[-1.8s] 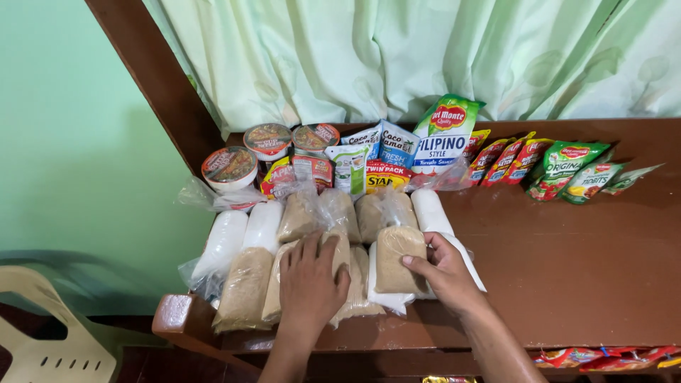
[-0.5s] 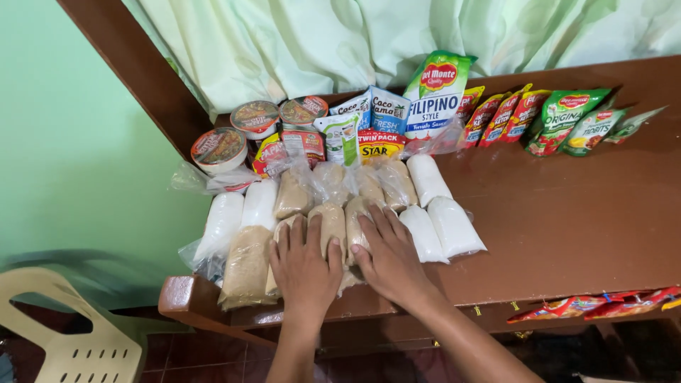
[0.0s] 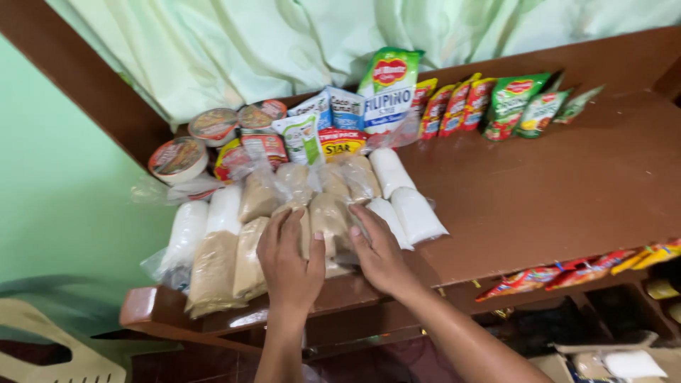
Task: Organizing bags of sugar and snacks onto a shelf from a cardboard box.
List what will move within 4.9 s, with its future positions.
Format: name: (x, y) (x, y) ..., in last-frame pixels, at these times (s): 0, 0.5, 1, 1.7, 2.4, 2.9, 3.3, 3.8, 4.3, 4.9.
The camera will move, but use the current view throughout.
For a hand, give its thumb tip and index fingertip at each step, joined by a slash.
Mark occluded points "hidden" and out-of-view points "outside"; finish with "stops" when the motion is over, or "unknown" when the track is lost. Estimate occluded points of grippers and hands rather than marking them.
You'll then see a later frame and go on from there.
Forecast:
left hand: (318, 235)/(301, 209) (499, 244)/(485, 212) outside outside outside outside outside outside outside outside
right hand: (353, 229)/(353, 208) (538, 243)/(523, 221) outside outside outside outside outside outside outside outside

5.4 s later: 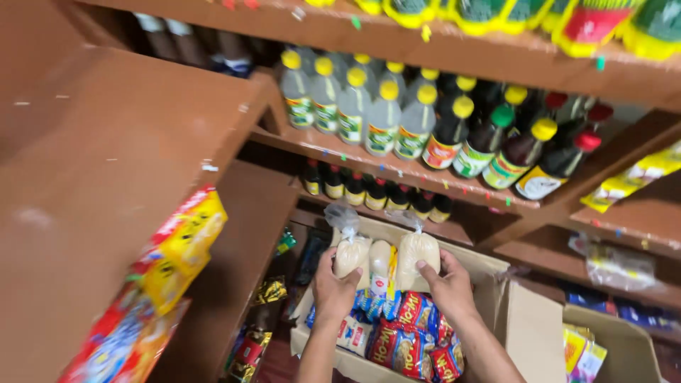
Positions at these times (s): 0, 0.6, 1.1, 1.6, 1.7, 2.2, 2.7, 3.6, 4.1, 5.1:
light brown sugar bag with knotted top: (352, 259) (274, 277) outside hidden hidden hidden hidden hidden hidden hidden
brown sugar bag with knotted top: (417, 261) (366, 251) (104, 362) outside outside hidden hidden hidden hidden hidden
left hand: (360, 270)/(342, 249) (286, 298)/(239, 268) outside unknown
right hand: (420, 262)/(423, 248) (376, 258)/(376, 230) (143, 347)/(138, 296) outside outside outside outside outside outside outside

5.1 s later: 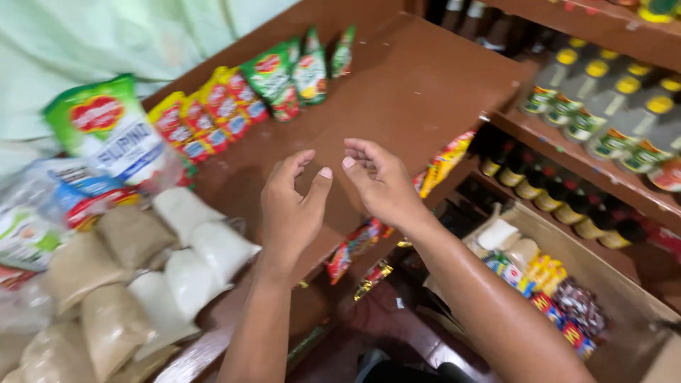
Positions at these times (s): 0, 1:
left hand: (326, 172)/(312, 151) (521, 271)/(511, 265)
right hand: (349, 162)/(347, 144) (534, 283)/(530, 279)

